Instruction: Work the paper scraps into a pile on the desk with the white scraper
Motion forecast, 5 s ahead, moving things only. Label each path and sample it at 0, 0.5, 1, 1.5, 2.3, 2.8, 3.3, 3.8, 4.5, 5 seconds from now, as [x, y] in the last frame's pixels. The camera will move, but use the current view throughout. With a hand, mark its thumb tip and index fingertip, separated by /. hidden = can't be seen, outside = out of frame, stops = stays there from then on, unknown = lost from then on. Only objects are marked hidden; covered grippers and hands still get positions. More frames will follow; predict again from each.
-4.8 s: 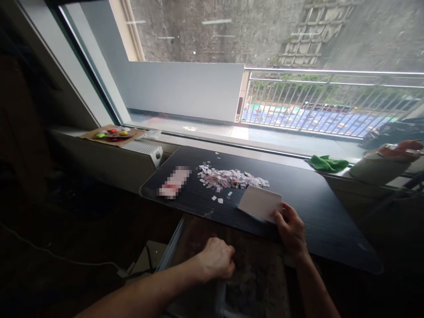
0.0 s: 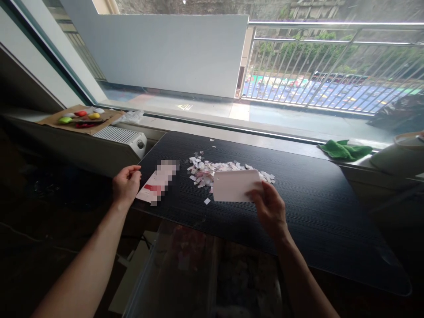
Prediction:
white plastic scraper: [237, 185] [232, 191] [252, 206] [254, 217] [263, 200] [263, 206] [263, 206] [263, 206] [251, 206] [256, 212]
patterned fabric basket: [249, 283] [249, 283] [249, 283] [249, 283] [249, 283] [246, 299] [245, 303] [240, 307] [211, 317] outside
clear plastic tub: [178, 274] [178, 274] [178, 274] [178, 274] [178, 274] [171, 284] [166, 286] [156, 300] [147, 273] [131, 308]
small white paper scrap: [207, 201] [216, 211] [235, 238] hidden hidden hidden hidden hidden hidden hidden
left hand: [138, 173]/[140, 167] [138, 173]/[140, 167] [138, 173]/[140, 166] [139, 172]/[139, 166] [180, 234]/[186, 227] [220, 281]/[212, 240] [213, 276]/[212, 253] [199, 285]/[204, 260] [187, 274]/[197, 248] [185, 302]/[193, 255]
right hand: [252, 192]/[253, 182] [250, 195]/[250, 184] [272, 208]/[269, 199] [273, 214]/[270, 205] [281, 204]/[286, 193] [271, 284]/[267, 275] [272, 285]/[266, 283] [271, 259]/[264, 252] [252, 216]/[261, 198] [260, 211]/[263, 195]

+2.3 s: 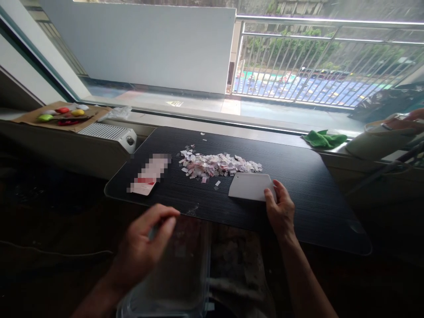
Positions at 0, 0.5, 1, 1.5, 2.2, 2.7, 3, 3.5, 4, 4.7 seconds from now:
white plastic scraper: [252, 186] [251, 190] [251, 190] [251, 190] [241, 193] [246, 198] [246, 183] [245, 184] [239, 190] [242, 199]
patterned fabric basket: [238, 268] [234, 265] [233, 267] [230, 273] [210, 280] [218, 279] [224, 275] [221, 269] [222, 271] [209, 269]
clear plastic tub: [171, 269] [168, 261] [165, 262] [155, 275] [150, 254] [139, 280] [147, 279] [150, 265] [150, 266] [132, 273]
narrow white paper scrap: [217, 183] [217, 183] [217, 183] [217, 183] [217, 183] [217, 183] [217, 183] [217, 188] [216, 191] [217, 207]
left hand: [174, 218]/[179, 213] [214, 260]/[206, 227] [208, 257]/[206, 239] [195, 266]/[199, 245] [184, 258]/[192, 236] [182, 281]/[188, 241] [191, 281]/[194, 245] [188, 271]/[191, 236] [187, 272]/[190, 238] [174, 260]/[182, 241]
right hand: [268, 189]/[272, 179] [261, 260]/[257, 254] [262, 261]/[256, 260] [259, 237]/[253, 232] [242, 202]/[251, 186] [250, 197]/[253, 182] [256, 177]/[254, 175] [253, 179]/[250, 172] [249, 185]/[246, 179] [250, 192]/[247, 187]

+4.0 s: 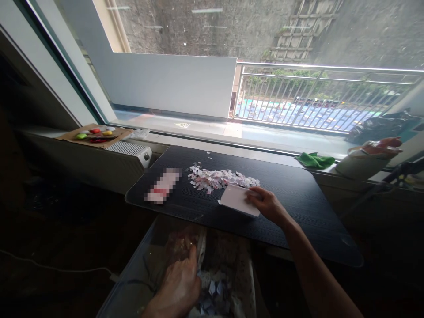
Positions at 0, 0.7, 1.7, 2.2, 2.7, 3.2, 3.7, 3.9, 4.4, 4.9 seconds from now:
white plastic scraper: [240, 201] [242, 209] [243, 206] [233, 206] [232, 213] [230, 195] [227, 200] [228, 198] [224, 200] [223, 204]
patterned fabric basket: [224, 278] [211, 275] [225, 285] [237, 290] [238, 289] [236, 288] [236, 285] [236, 286] [234, 287] [232, 286]
clear plastic tub: [156, 272] [139, 278] [157, 273] [169, 274] [169, 276] [167, 276] stops
narrow white paper scrap: [219, 202] [220, 217] hidden hidden hidden hidden hidden hidden hidden hidden
left hand: [191, 278]/[194, 247] [180, 265]/[187, 249] [196, 271]/[200, 243] [210, 276]/[212, 244] [210, 277]/[212, 244] [209, 277]/[210, 245] [208, 279]/[210, 246] stops
right hand: [249, 197]/[246, 192] [250, 203]/[247, 200] [253, 201]/[250, 198] [242, 201]/[240, 197] [241, 206]/[238, 203] [239, 196]/[238, 187] [237, 197]/[234, 189] [236, 195]/[234, 187] [235, 198]/[231, 190] [232, 200]/[228, 191]

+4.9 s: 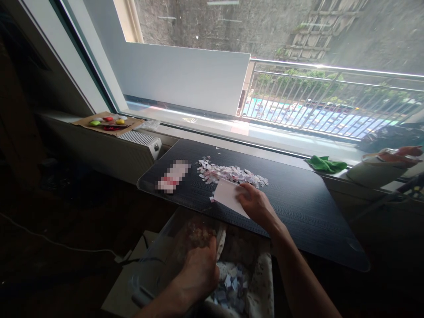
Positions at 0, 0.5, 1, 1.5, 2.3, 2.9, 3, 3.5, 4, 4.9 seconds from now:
white plastic scraper: [233, 198] [238, 198] [255, 209] [251, 208] [250, 214] [246, 202] [241, 204] [234, 207] [237, 207] [228, 205]
patterned fabric basket: [238, 276] [238, 277] [233, 274] [218, 264] [219, 263] [243, 280] stops
clear plastic tub: [173, 261] [172, 261] [169, 260] [151, 256] [152, 256] [177, 260] stops
left hand: [210, 268]/[213, 238] [211, 268]/[213, 239] [207, 264]/[210, 236] [190, 250]/[195, 243] [192, 250]/[196, 243] [218, 265]/[219, 238] [217, 266]/[218, 237] stops
right hand: [241, 195]/[237, 187] [246, 196]/[243, 188] [263, 206]/[259, 197] [261, 205]/[257, 198] [259, 211]/[253, 205] [255, 200]/[253, 194] [251, 201]/[248, 195] [243, 203]/[240, 198] [247, 204]/[244, 198] [237, 201]/[233, 195]

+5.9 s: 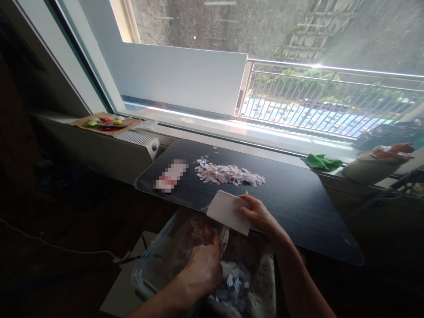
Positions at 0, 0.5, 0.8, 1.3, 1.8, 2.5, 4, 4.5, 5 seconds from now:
white plastic scraper: [229, 212] [248, 197] [248, 199] [251, 200] [251, 202] [251, 202] [245, 203] [260, 178] [252, 180]
patterned fabric basket: [241, 276] [227, 267] [226, 266] [225, 266] [224, 267] [226, 277] [234, 269] [236, 264] [236, 264]
clear plastic tub: [175, 259] [167, 252] [168, 248] [171, 248] [168, 247] [167, 252] [173, 252] [176, 247] [175, 247]
left hand: [214, 267]/[216, 239] [203, 250]/[205, 233] [202, 249]/[204, 234] [202, 247]/[205, 233] [207, 245]/[205, 240] [198, 268]/[201, 256] [202, 264]/[206, 249] stops
right hand: [240, 208]/[235, 202] [257, 198]/[255, 192] [258, 199]/[256, 194] [260, 201]/[261, 194] [252, 252]/[257, 256] [253, 265]/[248, 266] [248, 215]/[254, 192] [268, 183]/[265, 178] [262, 187]/[257, 181]

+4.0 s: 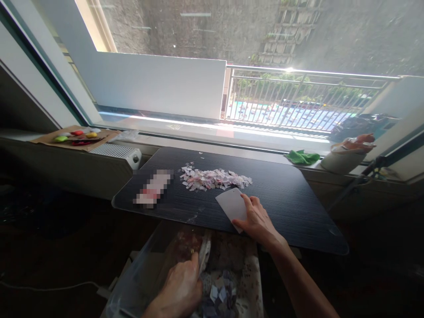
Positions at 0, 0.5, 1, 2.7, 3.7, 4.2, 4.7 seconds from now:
white plastic scraper: [233, 208] [245, 180] [237, 183] [244, 212] [243, 209] [241, 203] [241, 202]
clear plastic tub: [159, 274] [163, 267] [162, 267] hidden [154, 283] stops
right hand: [237, 219]/[241, 195] [252, 184]/[250, 180] [248, 189]/[243, 183] [255, 213]/[252, 205] [251, 204]/[250, 199] [248, 198]/[247, 193] [248, 195]/[248, 191]

